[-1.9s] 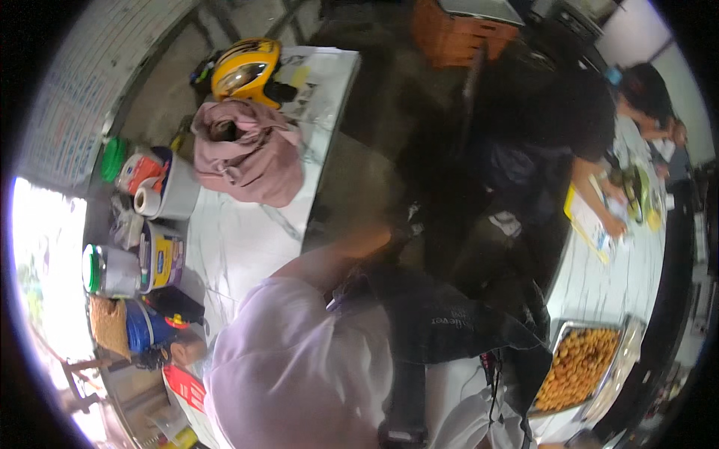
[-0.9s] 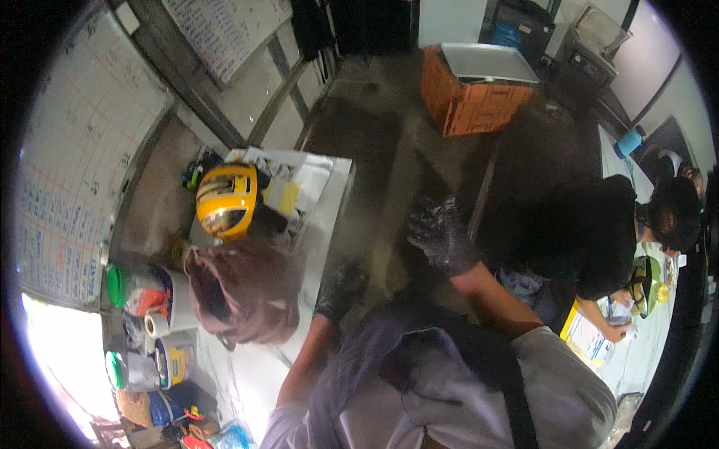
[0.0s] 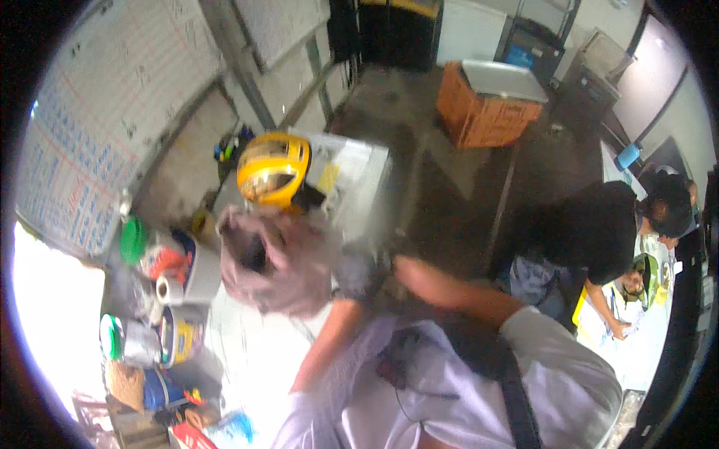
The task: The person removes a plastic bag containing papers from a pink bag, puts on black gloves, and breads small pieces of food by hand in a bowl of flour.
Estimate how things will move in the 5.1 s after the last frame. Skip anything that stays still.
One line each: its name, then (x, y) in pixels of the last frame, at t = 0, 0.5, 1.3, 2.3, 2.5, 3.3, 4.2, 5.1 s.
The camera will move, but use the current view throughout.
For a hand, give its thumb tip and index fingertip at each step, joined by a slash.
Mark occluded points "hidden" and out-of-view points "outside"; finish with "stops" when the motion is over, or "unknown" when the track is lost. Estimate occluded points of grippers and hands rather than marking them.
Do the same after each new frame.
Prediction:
black disposable glove: hidden (352, 276) (317, 337) (334, 302) (326, 317) (242, 381) outside outside
black disposable glove: hidden (333, 330) (304, 365) (366, 370) (343, 372) (229, 407) outside outside
left hand: (379, 254)/(370, 253) (361, 306)/(349, 287) (307, 338)/(297, 344) (391, 345)/(374, 340) (353, 342)/(331, 333) (211, 385)/(215, 378) outside outside
right hand: (380, 224)/(369, 225) (335, 251)/(323, 254) (324, 354)/(319, 351) (337, 312)/(314, 296) (334, 324)/(312, 317) (249, 380)/(230, 378) (256, 427)/(263, 444) outside

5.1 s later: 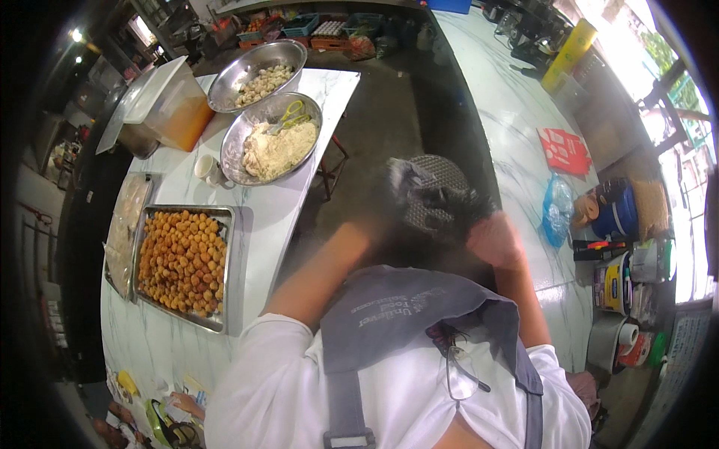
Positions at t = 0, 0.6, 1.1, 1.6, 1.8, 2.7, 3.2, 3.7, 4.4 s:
black disposable glove: (463, 213) (403, 143) (386, 108) (417, 119) (434, 102) (302, 51) (272, 32) (302, 82) (315, 91)
black disposable glove: (388, 202) (339, 148) (358, 126) (339, 135) (363, 150) (312, 164) (314, 136) (323, 122) (300, 97)
left hand: (421, 188)/(419, 184) (361, 125)/(358, 129) (389, 110)/(391, 109) (361, 117)/(365, 123) (378, 130)/(381, 135) (330, 147)/(335, 143) (336, 125)/(342, 117) (347, 108)/(352, 107) (284, 73)/(304, 67)
right hand: (481, 209)/(459, 203) (438, 145)/(411, 139) (450, 133)/(440, 134) (444, 127)/(438, 125) (455, 90)/(447, 88) (307, 34)/(310, 35) (292, 19)/(292, 23) (322, 80)/(321, 84) (336, 86)/(341, 93)

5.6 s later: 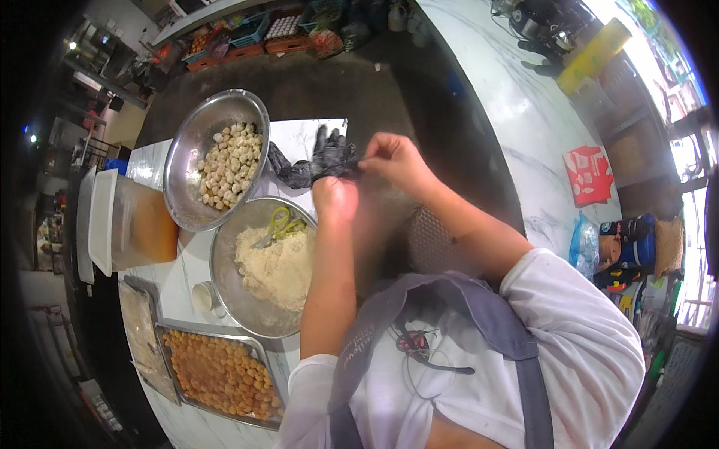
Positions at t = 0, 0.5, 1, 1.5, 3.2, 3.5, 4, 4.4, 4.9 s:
black disposable glove: (333, 157) (351, 160) (383, 173) (392, 180) (387, 175) (378, 163) (332, 166) (263, 206) hidden
left hand: (331, 151)/(328, 131) (345, 156)/(347, 130) (372, 174)/(383, 155) (388, 189)/(406, 164) (386, 187)/(386, 173) (345, 181)/(349, 180) (311, 174)/(307, 169) (249, 214)/(241, 210) (239, 191)/(220, 183)
right hand: (364, 161)/(369, 163) (387, 157)/(381, 165) (400, 147)/(397, 156) (405, 143)/(403, 152) (391, 155)/(394, 158) (375, 142)/(378, 150) (345, 139)/(346, 143) (366, 202)/(368, 197) (454, 287)/(457, 279)

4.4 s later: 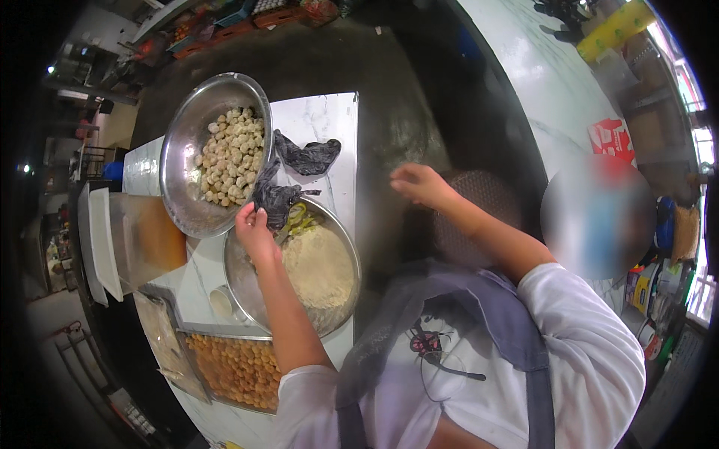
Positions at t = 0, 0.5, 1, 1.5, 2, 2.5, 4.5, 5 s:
pink fabric bag: hidden (584, 390) (584, 390) (584, 390) (585, 381) (588, 397) (586, 410) (582, 405)
left hand: (261, 208)/(252, 203) (247, 186)/(224, 180) (511, 292)/(512, 278) (619, 376)/(630, 379) (596, 378)/(598, 374) (585, 398)/(601, 385) (594, 397)/(600, 389) (566, 398)/(568, 393)
right hand: (393, 184)/(394, 178) (484, 270)/(486, 259) (480, 376)/(468, 373) (489, 416)/(488, 410) (586, 415)/(599, 410) (577, 427)/(588, 418) (561, 435)/(560, 434) (561, 440)/(562, 439)

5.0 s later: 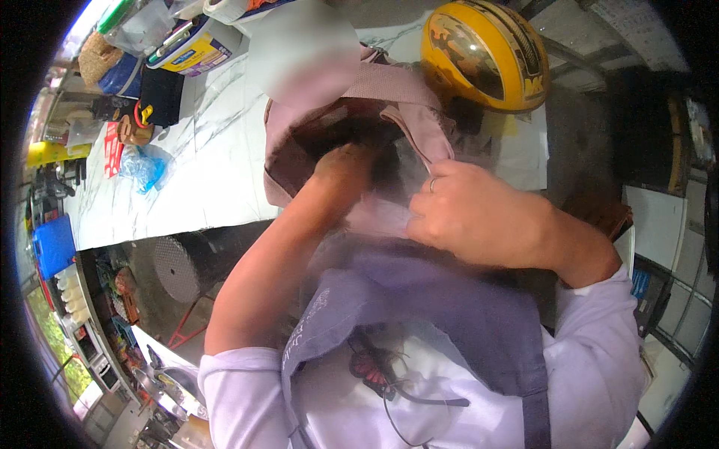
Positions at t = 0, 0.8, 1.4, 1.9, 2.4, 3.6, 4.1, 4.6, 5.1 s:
pink fabric bag: (354, 146) (334, 166) stops
clear plastic bag of papers: hidden (295, 59) (374, 14) (320, 43) (340, 62) (370, 142) (379, 88) (421, 32) (404, 20)
left hand: (366, 168)/(372, 154) (242, 40)/(248, 9) (308, 37)/(329, 30) (199, 21)/(204, 4) (219, 37)/(211, 30) (301, 148)/(300, 144) (294, 128)/(298, 104) (342, 124)/(367, 53) (344, 56)/(329, 22)
right hand: (437, 237)/(436, 231) (359, 41)/(342, 14) (384, 48)/(392, 2) (387, 71)/(365, 16) (401, 79)/(375, 37) (402, 98)/(374, 95) (532, 87)/(434, 44) (519, 31)/(443, 0) (484, 7)/outside

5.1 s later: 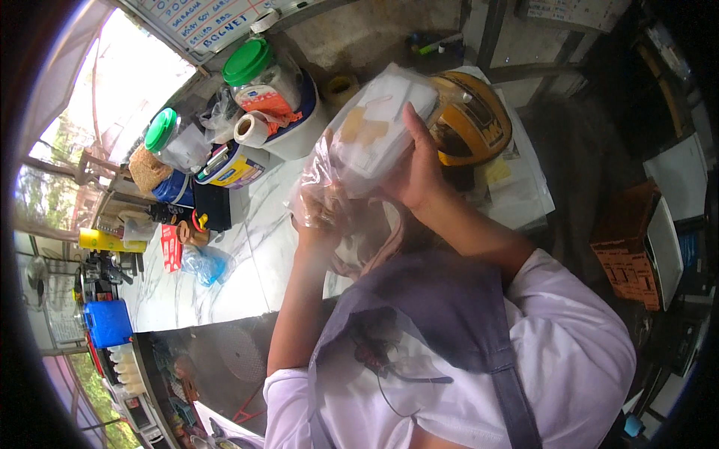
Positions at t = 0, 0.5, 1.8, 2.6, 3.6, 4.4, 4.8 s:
clear plastic bag of papers: (371, 135) (375, 132) (371, 139) (368, 159) (331, 200) (314, 200) (264, 141)
small white paper slip with red paper clip: hidden hidden hidden hidden hidden (258, 286) (246, 385)
left hand: (342, 172)/(327, 147) (355, 181)/(345, 155) (379, 197)/(357, 163) (354, 199)/(347, 172) (306, 223)/(314, 220) (262, 284)/(259, 280) (264, 403)/(262, 392)
right hand: (411, 107)/(374, 106) (389, 130)/(360, 119) (388, 140)/(363, 136) (385, 138)/(359, 139) (334, 191)/(311, 193) (342, 152)/(309, 162) (299, 102)/(271, 122)

